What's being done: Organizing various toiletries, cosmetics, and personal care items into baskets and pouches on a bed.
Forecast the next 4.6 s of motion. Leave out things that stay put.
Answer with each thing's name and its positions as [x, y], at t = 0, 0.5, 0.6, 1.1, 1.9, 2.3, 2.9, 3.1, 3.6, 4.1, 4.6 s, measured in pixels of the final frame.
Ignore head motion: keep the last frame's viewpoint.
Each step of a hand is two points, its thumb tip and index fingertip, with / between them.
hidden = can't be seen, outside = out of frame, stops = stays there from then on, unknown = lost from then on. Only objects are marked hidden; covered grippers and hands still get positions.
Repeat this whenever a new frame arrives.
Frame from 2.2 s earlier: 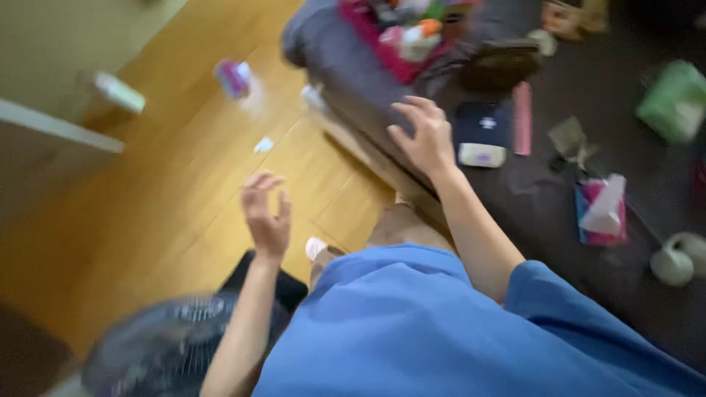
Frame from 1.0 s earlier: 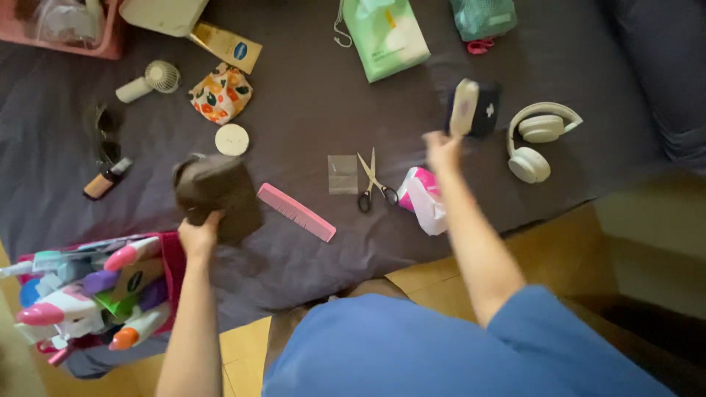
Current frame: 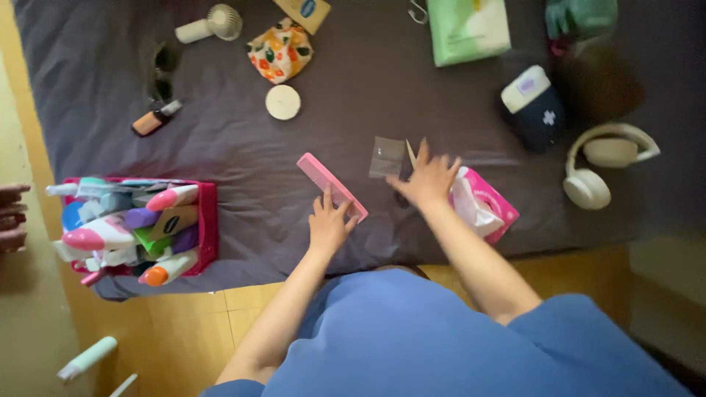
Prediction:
black-handled scissors: [414, 161] [447, 156] [450, 161] [444, 127] [453, 141] stops
light pink plastic basket: outside outside outside outside outside outside outside outside [265, 162] [278, 175] [278, 175]
floral pouch: [280, 51] [280, 51] [280, 51] [280, 51] [280, 51] [280, 51] [280, 51] [280, 51] [289, 54] [238, 138] [299, 235]
round white compact: [282, 101] [282, 101] [282, 101] [282, 101] [282, 101] [282, 101] [282, 101] [282, 101] [282, 101] [282, 101] [300, 114]
brown cosmetic jar: hidden hidden hidden hidden outside outside outside outside [248, 152] [269, 166] [269, 166]
left hand: [356, 221]/[350, 201] [312, 206]/[304, 194] [298, 193]/[289, 181] [286, 131]/[225, 125] [282, 125]/[224, 125] outside/[204, 1] [198, 12]/[200, 11] [204, 50]/[201, 45] [276, 221]/[275, 214] [221, 192]/[214, 170] [312, 253]/[316, 225]
right hand: [389, 177]/[433, 140] [420, 180]/[471, 134] [428, 182]/[468, 131] [411, 148]/[444, 102] [373, 106]/[405, 61] [351, 91]/[386, 76] [349, 85]/[384, 70] [347, 80]/[383, 65] [303, 51]/[320, 56] [305, 128]/[296, 120] [308, 136]/[291, 113]

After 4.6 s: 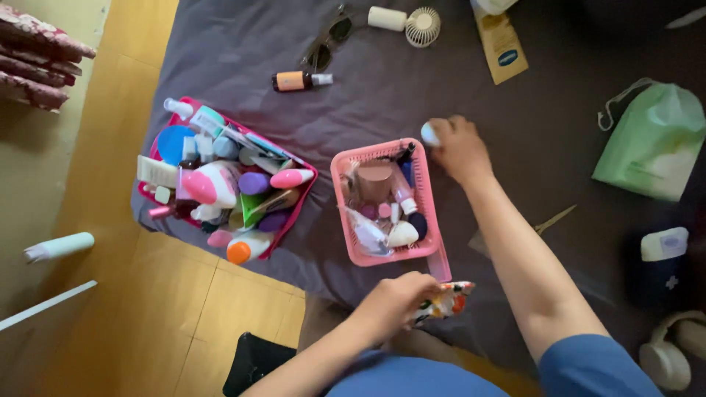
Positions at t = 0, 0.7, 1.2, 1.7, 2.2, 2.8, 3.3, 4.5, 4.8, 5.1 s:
light pink plastic basket: [385, 202] [385, 202] [385, 202] [385, 202] [385, 202] [385, 202] [404, 205] [385, 172] stops
floral pouch: [443, 301] [435, 282] [439, 285] [433, 287] [436, 289] [432, 295] [574, 242] [556, 199] stops
round white compact: [434, 133] [476, 262] hidden hidden hidden hidden hidden hidden hidden hidden
brown cosmetic jar: [374, 183] [374, 183] [374, 183] [374, 183] [374, 183] [374, 183] [374, 183] [345, 284] [336, 319] [339, 329]
round brown jar lid: [374, 171] [374, 171] [374, 171] [374, 171] [374, 171] [374, 171] [374, 171] [348, 283] [338, 329] [335, 358]
left hand: [422, 307]/[441, 283] [418, 274]/[421, 267] [418, 298]/[428, 300] [420, 304]/[422, 308] [429, 310]/[437, 310] [398, 276]/[430, 276] [361, 260]/[371, 249] [338, 317]/[352, 265] [307, 369]/[342, 344] [308, 387]/[361, 329]
right hand: [434, 161]/[430, 130] [486, 275]/[484, 257] [458, 299]/[458, 283] [440, 309]/[445, 296] [440, 303]/[443, 292] [437, 324]/[447, 311] [597, 241]/[609, 260] [289, 348]/[294, 294] [316, 333]/[334, 311] outside/[318, 351]

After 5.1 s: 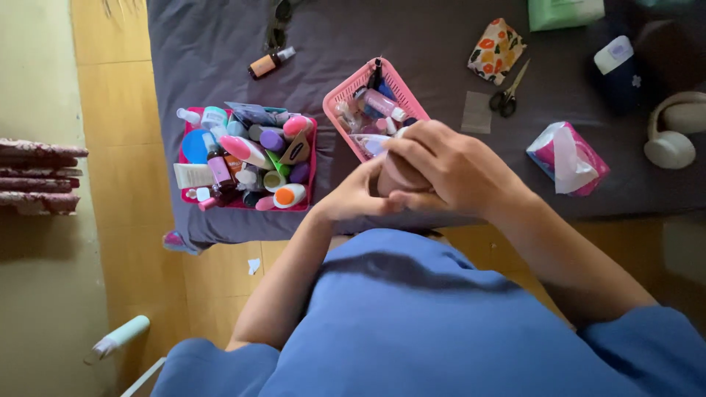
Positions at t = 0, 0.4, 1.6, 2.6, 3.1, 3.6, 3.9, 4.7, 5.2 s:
brown cosmetic jar: [399, 179] [430, 179] [422, 171] [412, 167] [418, 167] [422, 170] [422, 174] [424, 159] [433, 178]
round brown jar lid: [406, 171] [440, 169] [468, 201] [460, 220] [464, 220] [470, 221] [468, 225] [470, 161] [453, 178]
round mauve powder puff: hidden hidden hidden [478, 152] [453, 169] [444, 173] hidden hidden hidden
left hand: [399, 210]/[414, 161] [447, 200]/[428, 151] [430, 157]/[417, 146] [445, 166]/[402, 137] [450, 171]/[408, 135] [444, 182]/[416, 138] [435, 177]/[423, 141] [444, 178]/[427, 133] [436, 196]/[430, 147]
right hand: [390, 200]/[391, 144] [428, 145]/[437, 144] [431, 178]/[448, 166] [488, 140]/[472, 136] [470, 165]/[476, 165] [454, 169]/[469, 161] [447, 174]/[456, 163] [473, 194]/[466, 175] [457, 175]/[465, 144]

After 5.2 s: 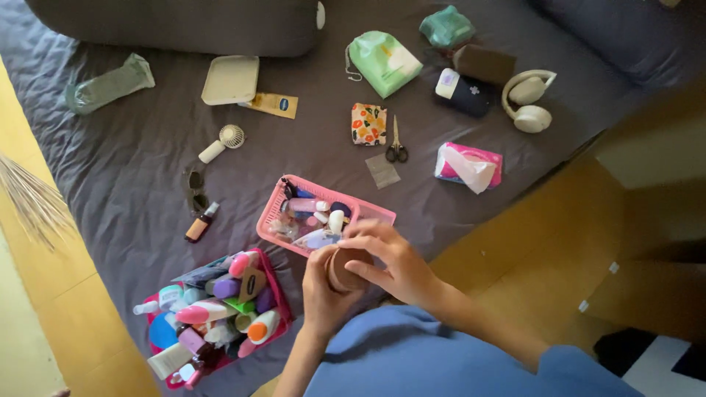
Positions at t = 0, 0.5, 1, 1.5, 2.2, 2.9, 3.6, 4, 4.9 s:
light pink plastic basket: [308, 217] [308, 217] [308, 217] [297, 268] [254, 212] stops
brown cosmetic jar: [345, 271] [352, 248] [372, 212] [378, 207] [378, 207] [378, 207] [378, 207] [378, 207] [375, 220]
round brown jar lid: [352, 269] [354, 244] [372, 207] [381, 200] [381, 200] [381, 200] [381, 200] [381, 200] [377, 214]
teal mesh pouch with pink zipper: [447, 28] [447, 28] [447, 28] [451, 35] [434, 42] [337, 276] [333, 278] [341, 267] [333, 276]
left hand: [364, 278]/[334, 247] [372, 248]/[342, 226] [388, 212]/[360, 198] [329, 289]/[335, 278] [284, 227]/[295, 223] [328, 284]/[325, 272] [315, 285]/[336, 276] [363, 285]/[358, 286] [382, 241]/[353, 215]
right hand: [349, 268]/[343, 242] [345, 242]/[339, 207] [452, 68]/[464, 55] [438, 62]/[466, 22] [457, 40]/[429, 57] [373, 271]/[378, 267] [354, 342]/[356, 336] [377, 259]/[373, 265] [368, 216]/[378, 201]

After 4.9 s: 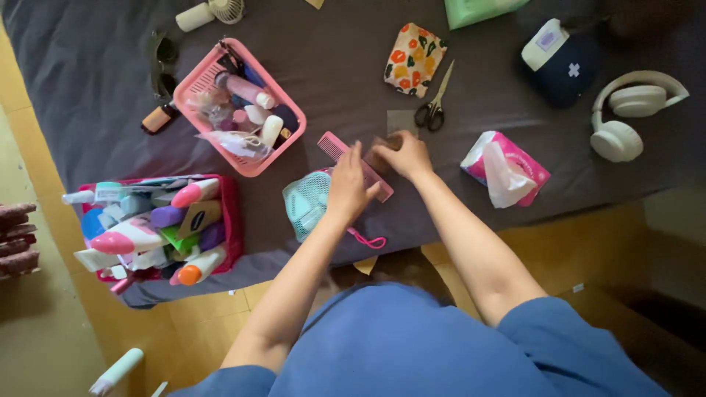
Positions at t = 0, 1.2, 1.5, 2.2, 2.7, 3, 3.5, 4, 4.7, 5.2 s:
brown cosmetic jar: [383, 156] [411, 170] [401, 165] [378, 133] [358, 115] stops
round brown jar lid: [388, 149] [443, 136] [437, 118] [380, 125] [358, 112] stops
round mauve powder puff: hidden hidden [469, 118] [439, 136] [474, 149] [473, 140] [446, 162] [446, 177] [399, 218] [412, 238]
small clear plastic bag: [402, 121] [402, 121] [402, 121] [402, 121] [402, 121] [400, 129] [428, 150] [412, 170] [372, 202] [380, 207]
left hand: [378, 186]/[357, 144] [419, 195]/[419, 149] [412, 187]/[405, 141] [396, 142]/[376, 114] [405, 158]/[412, 139] [398, 157]/[398, 153] [428, 165]/[425, 162] [408, 177]/[408, 177] [366, 216]/[372, 211] [391, 238]/[386, 234]
right hand: [377, 147]/[396, 131] [422, 159]/[419, 156] [455, 135]/[452, 125] [446, 143]/[440, 134] [501, 143]/[464, 139] [480, 140]/[465, 138] [452, 165]/[440, 160] [446, 177]/[450, 154] [419, 221]/[396, 201] [396, 236]/[394, 226]

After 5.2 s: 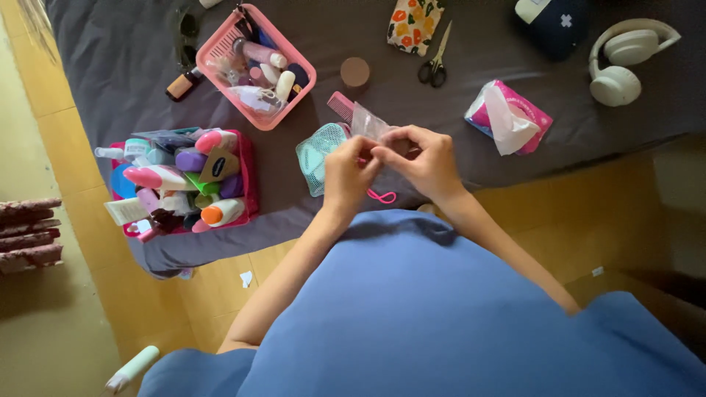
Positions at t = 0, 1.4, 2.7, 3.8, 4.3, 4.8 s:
round mauve powder puff: [399, 146] [413, 142] [394, 165] [402, 160] [405, 158] [400, 154]
small clear plastic bag: [370, 125] [413, 147] [395, 180] [404, 180] [402, 177] [397, 178]
left hand: [380, 150]/[376, 150] [407, 166]/[397, 129] [380, 153]/[376, 145] [394, 161]/[404, 150] [389, 155]/[400, 143] [389, 150]/[393, 142]
right hand: [384, 144]/[382, 137] [420, 147]/[421, 135] [405, 161]/[408, 153] [411, 155]/[416, 151] [415, 151]/[415, 146] [410, 150]/[408, 142]

